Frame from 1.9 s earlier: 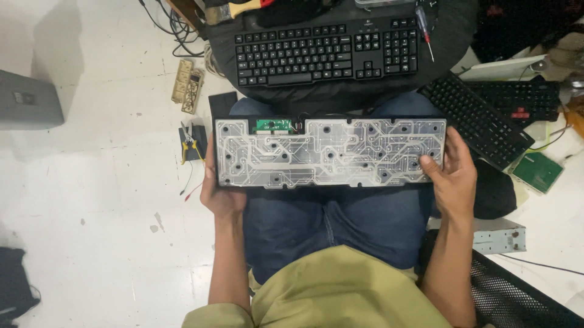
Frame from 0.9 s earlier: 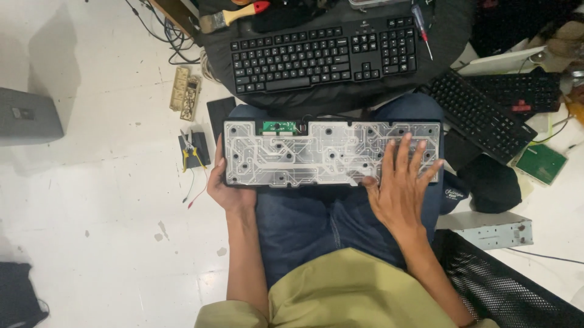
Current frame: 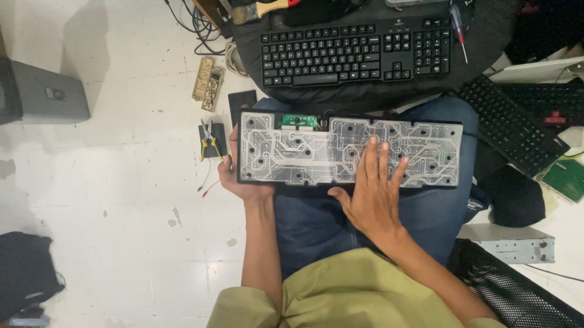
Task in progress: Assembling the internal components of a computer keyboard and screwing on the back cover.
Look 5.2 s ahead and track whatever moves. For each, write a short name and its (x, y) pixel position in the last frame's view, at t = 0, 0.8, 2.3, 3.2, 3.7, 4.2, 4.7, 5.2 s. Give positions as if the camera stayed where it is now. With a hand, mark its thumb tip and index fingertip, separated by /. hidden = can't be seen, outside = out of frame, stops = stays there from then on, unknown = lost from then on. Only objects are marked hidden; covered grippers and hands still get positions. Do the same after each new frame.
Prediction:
open keyboard with white circuit membrane: (350, 150) (347, 149) (345, 159) (347, 155) (342, 158) (342, 160) (341, 162) (351, 156)
left hand: (225, 155)/(236, 117) (220, 157)/(234, 121) (246, 183)/(234, 122) (241, 184)/(238, 130) (236, 189)/(234, 134) (243, 191)/(237, 136) (243, 194)/(238, 135) (247, 157)/(232, 125)
right hand: (326, 192)/(363, 149) (304, 207)/(321, 162) (260, 215)/(247, 185) (231, 181)/(234, 132) (349, 163)/(362, 129) (407, 169)/(411, 147) (449, 140)/(462, 130) (472, 130)/(475, 120)

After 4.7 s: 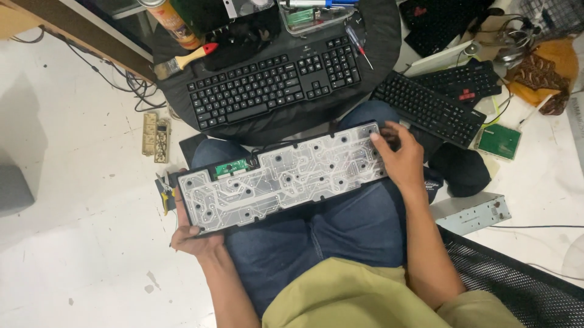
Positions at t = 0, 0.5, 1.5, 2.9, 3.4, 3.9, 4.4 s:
open keyboard with white circuit membrane: (283, 179) (292, 171) (290, 164) (300, 170) (303, 171) (304, 180) (301, 183)
left hand: (195, 235)/(179, 180) (192, 198)/(172, 171) (189, 188)/(165, 162) (202, 180)/(190, 169) (199, 177)/(194, 168) (196, 185)/(196, 178) (254, 194)/(235, 177)
right hand: (372, 136)/(381, 124) (389, 122)/(391, 113) (386, 111)/(389, 104) (388, 122)/(393, 115) (384, 120)/(387, 113) (387, 129)/(389, 121) (345, 168)/(346, 146)

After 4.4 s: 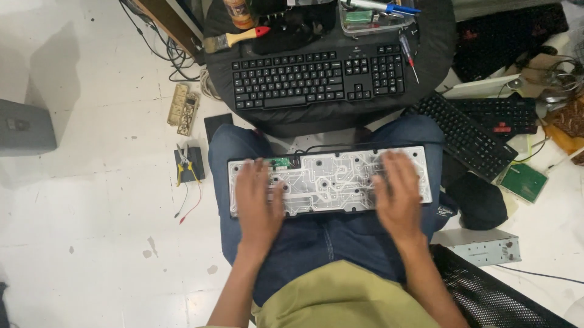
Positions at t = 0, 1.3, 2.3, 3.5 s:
left hand: (280, 183)/(267, 162) (247, 211)/(246, 203) (234, 202)/(225, 186) (225, 192)/(219, 182)
right hand: (376, 176)/(382, 154) (420, 188)/(419, 174) (423, 184)/(432, 168) (436, 169)/(439, 162)

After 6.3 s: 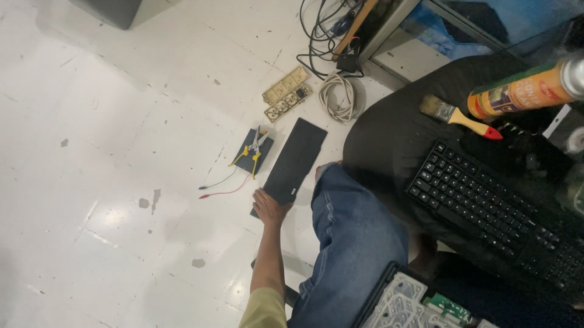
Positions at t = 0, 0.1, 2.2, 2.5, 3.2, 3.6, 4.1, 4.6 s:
black keyboard back cover: (290, 169) (290, 168) (272, 193) (271, 220) outside outside outside outside
left hand: (292, 206)/(260, 189) (292, 206)/(262, 185) (269, 236)/(224, 195) (251, 260)/(204, 201) outside/(361, 279) outside outside outside

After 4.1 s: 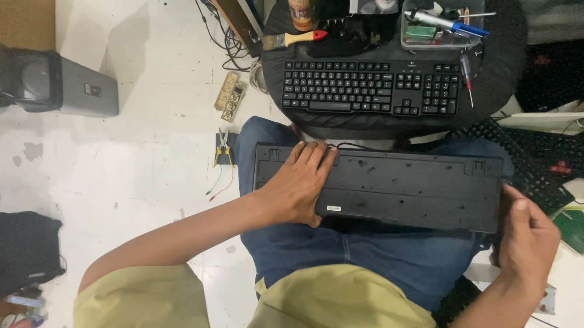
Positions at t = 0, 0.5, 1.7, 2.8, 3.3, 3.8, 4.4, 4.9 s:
black keyboard back cover: (376, 187) (370, 185) (364, 180) (374, 176) (389, 152) (390, 155) (363, 178) (360, 190)
left hand: (319, 226)/(335, 151) (319, 221)/(338, 151) (264, 167)/(253, 143) (244, 160)/(244, 135) (203, 132)/(227, 103) (224, 137)/(236, 110) (254, 164)/(249, 142) (261, 179)/(252, 154)
right hand: (516, 198)/(508, 189) (480, 200)/(493, 190) (478, 194)/(488, 184) (504, 184)/(516, 175) unknown

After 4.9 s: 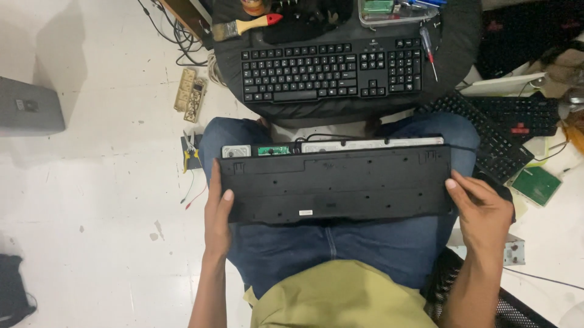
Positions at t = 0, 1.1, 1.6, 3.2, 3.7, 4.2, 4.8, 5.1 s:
black keyboard back cover: (336, 185) (332, 173) (332, 172) (360, 184) (348, 177) (340, 170) (342, 188) (345, 188)
left hand: (227, 190)/(215, 162) (234, 175)/(215, 151) (235, 172)/(214, 152) (232, 188)/(228, 172) (234, 182)/(234, 172) (235, 177)/(234, 171) (247, 215)/(238, 202) (253, 215)/(242, 199)
right hand: (448, 183)/(458, 170) (444, 171)/(451, 161) (440, 171)/(447, 160) (466, 173)/(478, 158) unknown

